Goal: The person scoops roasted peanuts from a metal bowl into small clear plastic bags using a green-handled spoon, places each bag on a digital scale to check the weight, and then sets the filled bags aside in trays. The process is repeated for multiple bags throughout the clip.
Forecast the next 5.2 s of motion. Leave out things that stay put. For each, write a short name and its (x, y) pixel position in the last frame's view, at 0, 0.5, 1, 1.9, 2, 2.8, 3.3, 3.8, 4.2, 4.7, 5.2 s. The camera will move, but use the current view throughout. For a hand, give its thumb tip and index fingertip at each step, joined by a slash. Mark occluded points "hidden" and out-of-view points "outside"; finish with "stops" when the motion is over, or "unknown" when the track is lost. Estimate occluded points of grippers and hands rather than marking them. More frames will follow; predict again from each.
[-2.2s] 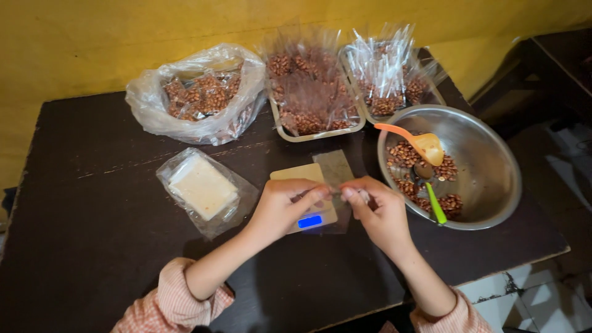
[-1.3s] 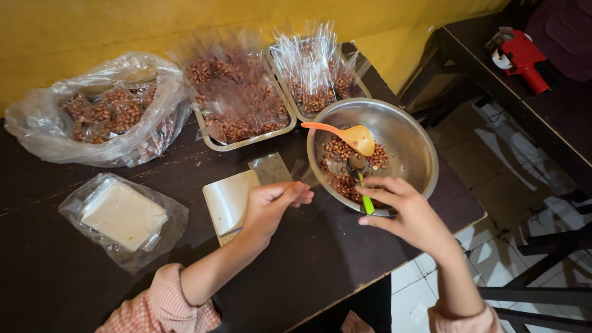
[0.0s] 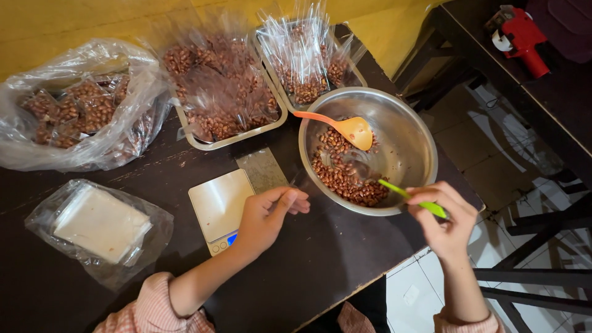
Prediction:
small clear plastic bag: (298, 190) (305, 199) (307, 209) (297, 204) (297, 202) (337, 165) (345, 164) (352, 160) (340, 126) (348, 139) (347, 143)
green-handled metal spoon: (393, 188) (386, 192) (393, 193) (385, 189) (383, 190) (470, 158) (456, 153) (428, 157) (465, 143) (399, 170) (414, 175)
left hand: (295, 191)/(305, 197) (304, 193)/(304, 191) (305, 186)/(312, 190) (301, 181)/(305, 184) (304, 183)/(301, 184) (357, 149)/(351, 134) (365, 150)/(359, 136) (358, 134)/(376, 132) (336, 105)/(350, 99) (333, 104)/(357, 93) (347, 116)/(363, 126)
right hand: (412, 202)/(409, 206) (405, 200)/(403, 198) (408, 198)/(408, 195) (400, 195)/(398, 192) (394, 195)/(393, 193) (510, 171)/(513, 168) (502, 165)/(504, 161) (471, 174)/(477, 172) (507, 174)/(519, 172) (411, 180)/(409, 178) (448, 179)/(443, 176)

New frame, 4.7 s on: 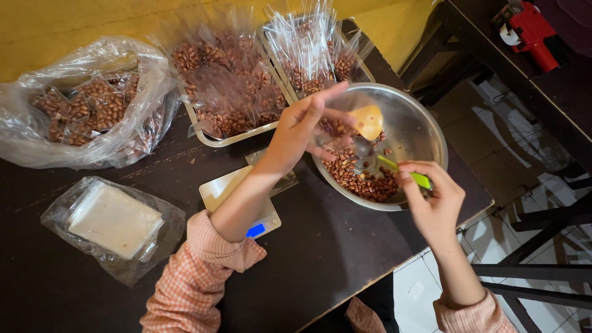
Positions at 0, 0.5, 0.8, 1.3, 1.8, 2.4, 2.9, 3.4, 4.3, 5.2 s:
small clear plastic bag: (337, 131) (337, 136) (343, 145) (357, 147) (353, 134) (348, 139) (353, 147) (348, 133) (225, 185) (215, 194)
green-handled metal spoon: (387, 162) (401, 168) (453, 148) (441, 143) (415, 167) (401, 170) (463, 140) (470, 129) (362, 147) (347, 159)
left hand: (320, 96)/(345, 85) (336, 109)/(353, 119) (344, 120)/(360, 130) (352, 127)/(362, 136) (345, 112)/(365, 119) (344, 115)/(353, 120) (344, 127)/(353, 132) (342, 113)/(360, 122) (233, 183)/(232, 177) (230, 225)/(223, 179)
right hand: (403, 173)/(400, 172) (439, 172)/(434, 169) (502, 160)/(502, 157) (497, 158)/(491, 159) (446, 172)/(435, 166) (437, 176)/(430, 168) (520, 158)/(514, 155) (524, 162)/(528, 160) (391, 156)/(389, 153) (376, 170)/(374, 166)

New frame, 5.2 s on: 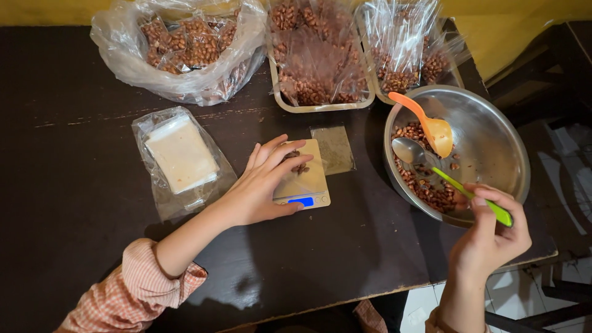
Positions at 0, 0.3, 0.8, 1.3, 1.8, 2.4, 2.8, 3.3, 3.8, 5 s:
small clear plastic bag: (296, 171) (297, 170) (303, 163) (370, 168) (415, 175) (332, 167) (305, 182) (304, 185) (305, 186) (386, 212)
green-handled metal spoon: (445, 177) (444, 178) (445, 177) (453, 186) (515, 193) (488, 180) (460, 178) (464, 184) (467, 185) (489, 198)
left hand: (299, 206)/(310, 159) (301, 196)/(311, 157) (293, 159)/(307, 141) (381, 194)/(383, 159) (412, 215)/(419, 176) (345, 176)/(349, 164) (309, 226)/(322, 161) (299, 230)/(320, 164) (308, 210)/(323, 166) (393, 242)/(396, 219)
right hand: (478, 199)/(478, 194) (476, 199)/(476, 194) (463, 193)/(459, 189) (501, 205)/(492, 203) outside (567, 219)/(555, 213) (528, 209)/(517, 205) (527, 216)/(520, 210) (525, 217)/(521, 211) (558, 230)/(549, 226)

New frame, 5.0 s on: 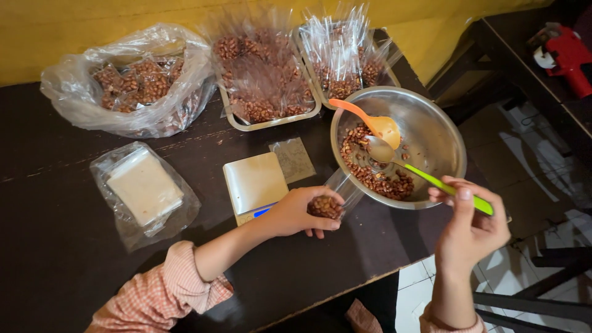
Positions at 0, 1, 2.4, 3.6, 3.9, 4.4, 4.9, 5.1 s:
small clear plastic bag: (331, 201) (287, 176) (259, 200) (353, 174) (429, 168) (440, 171) (436, 175) (437, 178)
green-handled metal spoon: (420, 173) (403, 188) (382, 168) stops
left hand: (339, 226)/(343, 206) (290, 183)/(288, 169) (264, 232)/(250, 179) (345, 196)/(345, 187) (428, 176)/(418, 164) (431, 155)/(422, 162) (432, 164)/(424, 160) (433, 166)/(421, 164)
right hand: (464, 186)/(459, 185) (417, 199)/(428, 193) (287, 226)/(278, 197) (355, 192)/(352, 185) (428, 179)/(427, 175) (436, 160)/(435, 156) (434, 156)/(431, 158) (433, 147)/(429, 155)

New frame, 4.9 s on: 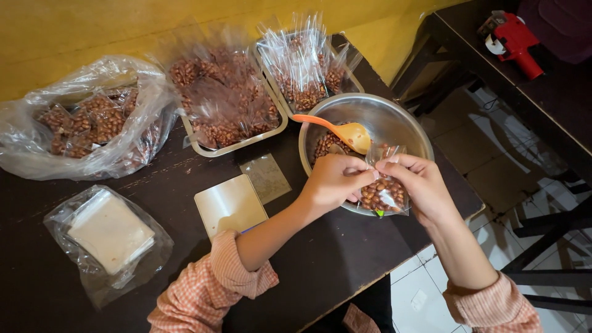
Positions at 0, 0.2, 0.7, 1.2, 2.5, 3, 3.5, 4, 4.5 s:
small clear plastic bag: (384, 185) (384, 187) (349, 170) (222, 220) (207, 224) (210, 224) (208, 236) (272, 227) (300, 224)
green-handled metal spoon: (378, 209) (378, 209) (378, 209) (378, 209) (378, 209) (378, 209) (378, 209) (378, 209) (322, 183)
left hand: (376, 176)/(372, 170) (377, 178)/(370, 174) (345, 167)/(340, 156) (201, 226)/(213, 209) (181, 241)/(191, 207) (187, 242)/(196, 211) (212, 245)/(205, 212) (287, 243)/(295, 223) (312, 239)/(318, 221)
right hand: (379, 166)/(377, 168) (377, 158)/(375, 165) (360, 170)/(362, 162) (234, 216)/(229, 214) (244, 215)/(233, 201) (241, 220)/(231, 203) (218, 232)/(215, 231) (330, 204)/(349, 175) (348, 187)/(349, 180)

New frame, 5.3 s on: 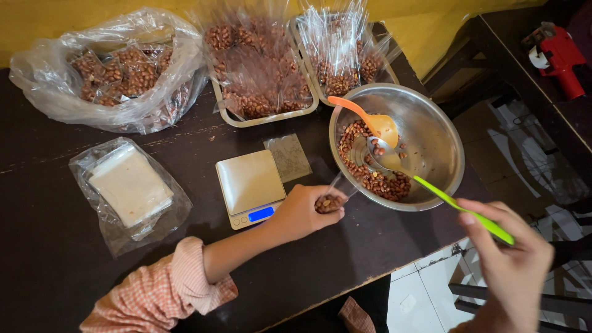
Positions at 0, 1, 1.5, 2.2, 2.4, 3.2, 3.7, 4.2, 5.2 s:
small clear plastic bag: (333, 198) (336, 198) (337, 198) (336, 199) (336, 198) (335, 196) (336, 196) (323, 177) (266, 194)
green-handled metal spoon: (429, 187) (423, 205) (425, 202) (425, 202) (426, 202) (423, 200) (422, 198) (397, 171) (370, 170)
left hand: (344, 213)/(346, 201) (343, 214)/(347, 202) (344, 214)/(348, 202) (343, 214)/(348, 203) (343, 213)/(348, 203) (344, 213)/(347, 201) (343, 213)/(347, 200) (344, 196)/(345, 178) (271, 233)/(278, 163)
right hand: (464, 216)/(464, 199) (466, 241)/(461, 228) (469, 235)/(462, 226) (468, 235)/(464, 226) (468, 236)/(464, 227) (464, 233)/(458, 228) (464, 232)/(461, 220) (408, 185)/(408, 180) (317, 221)/(307, 215)

